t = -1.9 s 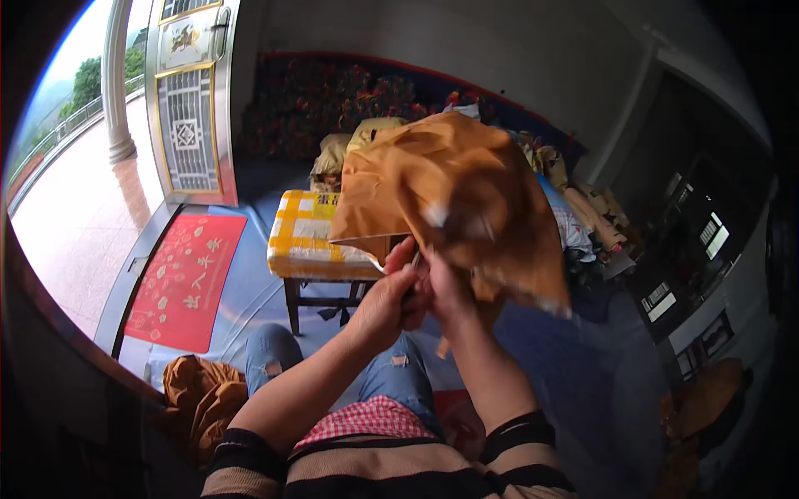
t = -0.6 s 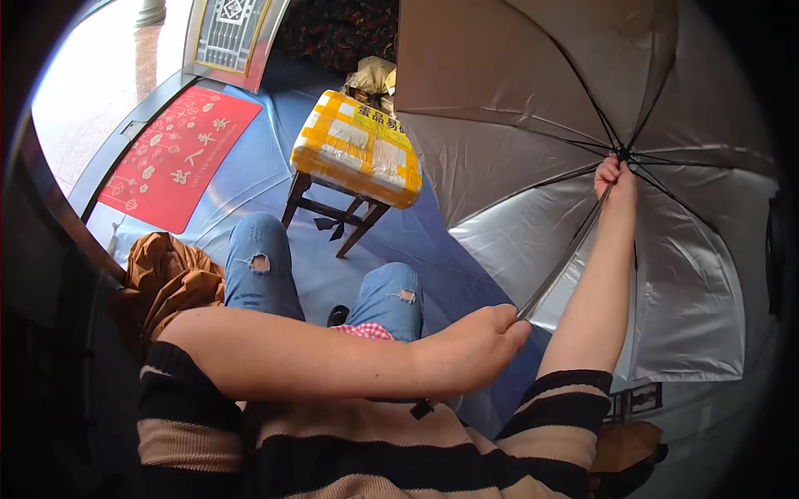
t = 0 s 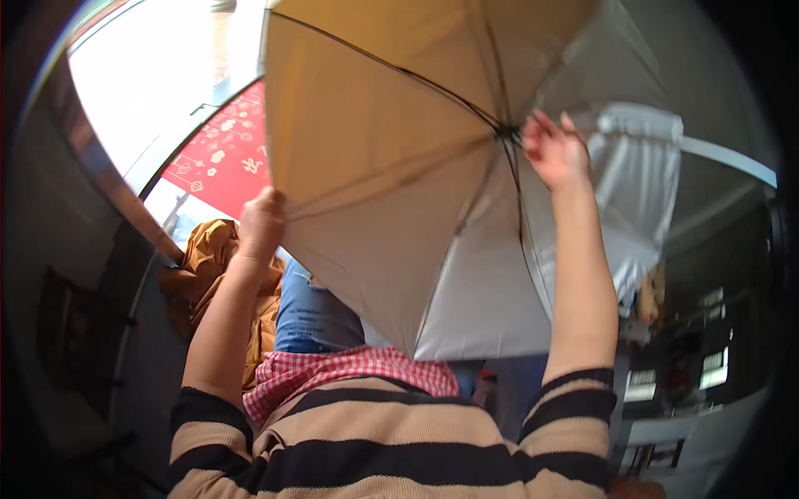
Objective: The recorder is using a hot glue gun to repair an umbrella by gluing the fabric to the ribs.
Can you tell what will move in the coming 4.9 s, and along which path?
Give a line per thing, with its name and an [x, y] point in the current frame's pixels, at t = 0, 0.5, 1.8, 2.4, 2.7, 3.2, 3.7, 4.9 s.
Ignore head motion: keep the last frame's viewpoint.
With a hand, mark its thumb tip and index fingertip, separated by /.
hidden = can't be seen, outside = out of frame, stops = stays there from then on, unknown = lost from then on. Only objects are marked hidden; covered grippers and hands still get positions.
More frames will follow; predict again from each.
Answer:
brown umbrella with silver lining: [481, 156] [438, 181] [517, 220] [529, 216] [541, 202] [526, 175] [518, 209] [497, 188]
red tagging gun with blue-white label: hidden [450, 412] [450, 412] [450, 412] [450, 412] [450, 412] [461, 397] [478, 262]
left hand: [280, 189]/[276, 182] [228, 153]/[227, 152] [431, 330]/[441, 318] [395, 308]/[404, 304] [403, 324]/[416, 308] [398, 349]/[403, 339] [393, 334]/[407, 327] [441, 257]/[437, 245]
right hand: [560, 114]/[539, 114] [557, 280]/[562, 281] [545, 323]/[529, 326] [539, 326]/[539, 330] [562, 337]/[544, 340] [483, 402]/[492, 396] [472, 399]/[482, 402] [516, 245]/[501, 243]

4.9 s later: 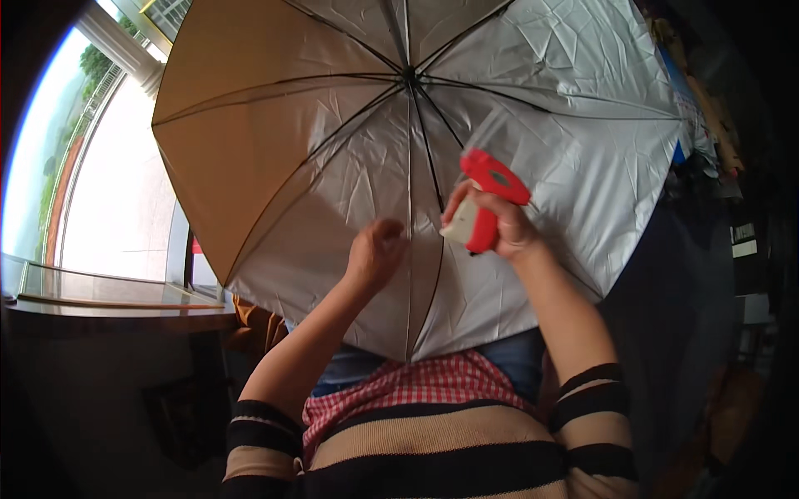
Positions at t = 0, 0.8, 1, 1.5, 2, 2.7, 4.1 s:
brown umbrella with silver lining: [412, 125] [420, 119] [421, 113] [416, 110] [417, 112] [420, 110] [411, 127]
red tagging gun with blue-white label: [484, 203] [436, 182] [438, 167] [437, 166] [440, 167] [432, 166] [415, 188]
left hand: [405, 242]/[398, 226] [390, 162]/[386, 157] [394, 165]/[392, 159] [394, 166]/[393, 156] [391, 166]/[391, 155] [399, 167]/[398, 159] [375, 171]/[375, 162]
right hand: [483, 193]/[465, 197] [430, 165]/[416, 171] [426, 156]/[412, 164] [426, 160]/[412, 170] [428, 161]/[413, 174] [415, 160]/[406, 167] [404, 174]/[393, 169]

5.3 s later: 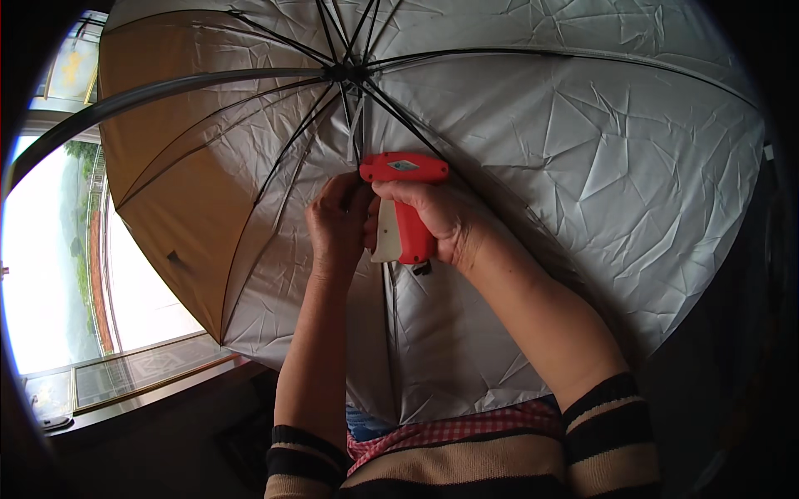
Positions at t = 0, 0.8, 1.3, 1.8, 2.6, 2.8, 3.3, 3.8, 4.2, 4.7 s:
brown umbrella with silver lining: [381, 131] [381, 148] [388, 140] [388, 139] [390, 141] [380, 159] stops
red tagging gun with blue-white label: [403, 203] [440, 226] [435, 209] [433, 212] [438, 206] [488, 196] [443, 233] [421, 225] [421, 224] [414, 222]
left hand: [366, 190]/[362, 180] [383, 189]/[373, 190] [382, 200]/[381, 188] [386, 200]/[383, 188] [384, 196]/[382, 186] [340, 194]/[338, 184] [364, 197]/[360, 193] [369, 207]/[365, 198] [369, 209]/[366, 201] [375, 210]/[371, 205]
right hand: [378, 187]/[369, 203] [423, 203]/[411, 205] [417, 192]/[411, 189] [416, 200]/[400, 205] [416, 200]/[415, 210] [461, 185]/[455, 196] [422, 216]/[414, 213] [398, 215]/[388, 206] [403, 219]/[387, 214] [386, 221]/[382, 216]

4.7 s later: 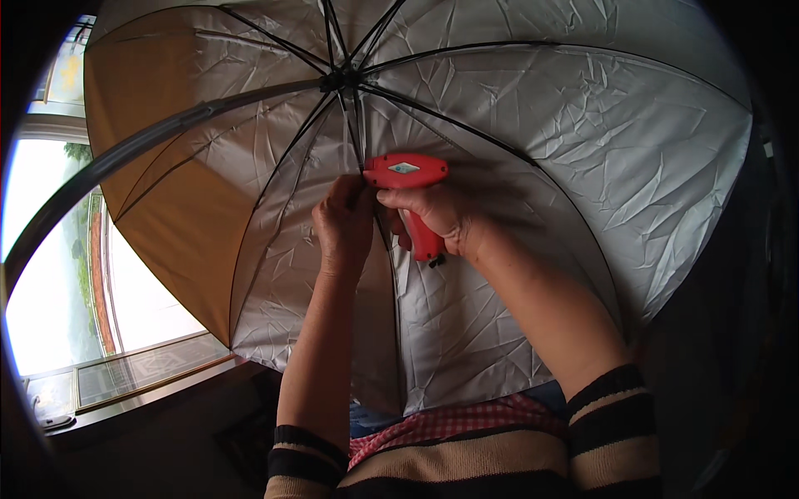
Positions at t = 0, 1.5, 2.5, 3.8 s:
brown umbrella with silver lining: [375, 131] [381, 126] [391, 119] [391, 107]
red tagging gun with blue-white label: [413, 201] [438, 192] [462, 186] [451, 179]
left hand: [371, 191]/[367, 186] [381, 176]/[378, 172] [377, 170]/[375, 171] [388, 165]/[384, 155]
right hand: [382, 198]/[378, 195] [413, 178]/[404, 177] [434, 173]/[427, 178] [425, 165]/[414, 159]

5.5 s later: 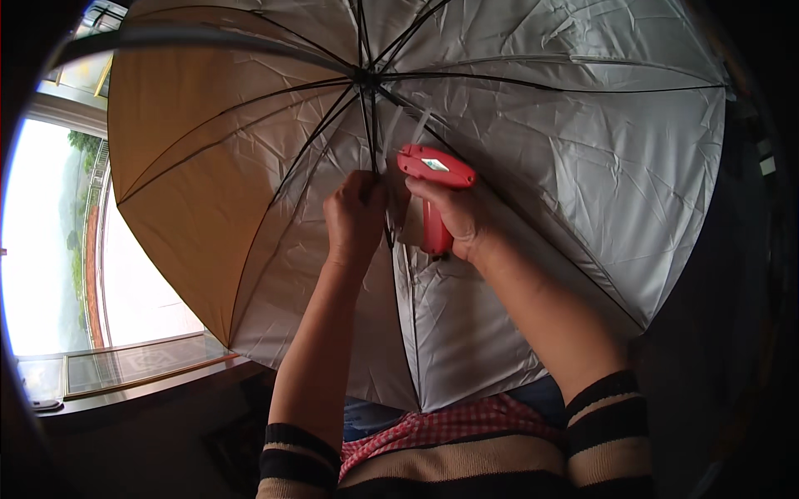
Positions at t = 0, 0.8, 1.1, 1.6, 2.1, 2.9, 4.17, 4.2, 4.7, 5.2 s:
brown umbrella with silver lining: [387, 131] [386, 136] [386, 136] [378, 143] [380, 148] [381, 150] [385, 211] [392, 218] [408, 197] [383, 218]
red tagging gun with blue-white label: [433, 196] [428, 201] [427, 198] [466, 196] [425, 213] [420, 212] [664, 372] [657, 380] [597, 381] [597, 381]
red tagging gun with yellow label: hidden hidden hidden hidden hidden hidden [567, 445] [567, 445] [567, 445] [586, 448]
left hand: [379, 186]/[373, 181] [378, 194]/[376, 182] [382, 196]/[380, 183] [341, 186]/[343, 177] [373, 191]/[369, 187] [377, 201]/[375, 196] [428, 351]/[431, 320] [436, 372]/[444, 342] [404, 386]/[397, 389] [400, 364]/[391, 352]
right hand: [414, 178]/[410, 175] [410, 192]/[393, 188] [404, 185]/[390, 182] [437, 190]/[434, 203] [411, 196]/[402, 199] [402, 201]/[394, 213] [664, 356]/[661, 342] [655, 367]/[659, 351] [605, 385]/[604, 380] [579, 420]/[592, 413]

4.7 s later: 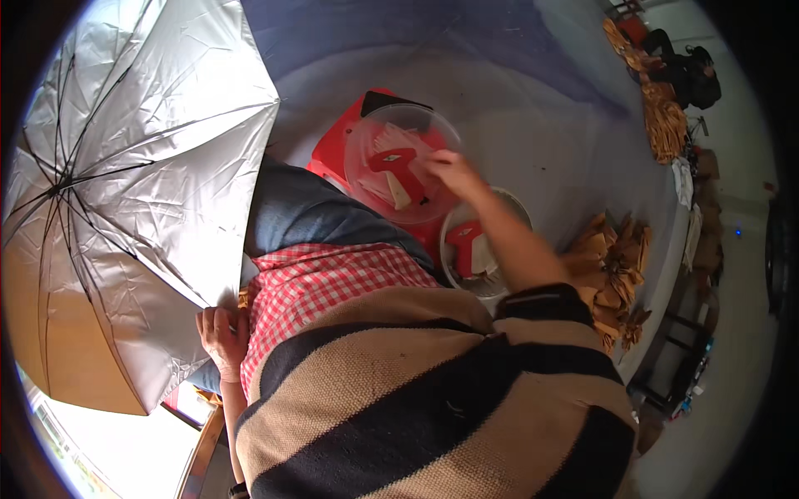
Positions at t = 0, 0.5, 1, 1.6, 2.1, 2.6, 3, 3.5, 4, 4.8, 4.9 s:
brown umbrella with silver lining: [112, 193] [103, 234] [114, 216] [107, 223] [108, 223] [110, 213] [110, 222] [111, 223] [113, 225] [105, 225] [105, 224]
red tagging gun with yellow label: [467, 247] [445, 224] [380, 158] [160, 230] [155, 228] [159, 227] [146, 209] [157, 235] [152, 239] [157, 241] [162, 242]
left hand: [238, 315]/[230, 321] [207, 299]/[194, 296] [150, 236]/[139, 237] [153, 244]/[153, 241] [151, 244]/[151, 240] [155, 240]/[154, 238] [103, 284]/[99, 286] [146, 249]/[145, 250] [148, 248]/[147, 244] [108, 284]/[104, 283] [118, 273]/[113, 272]
right hand: [426, 165]/[425, 164] [437, 212]/[446, 197] [429, 165]/[403, 168] [158, 236]/[161, 233] [152, 236]/[159, 241] [148, 238]/[156, 240] [146, 214]/[155, 221] [149, 244]/[152, 239] [146, 246]/[149, 250] [152, 238]/[157, 241] [156, 241]/[162, 242]

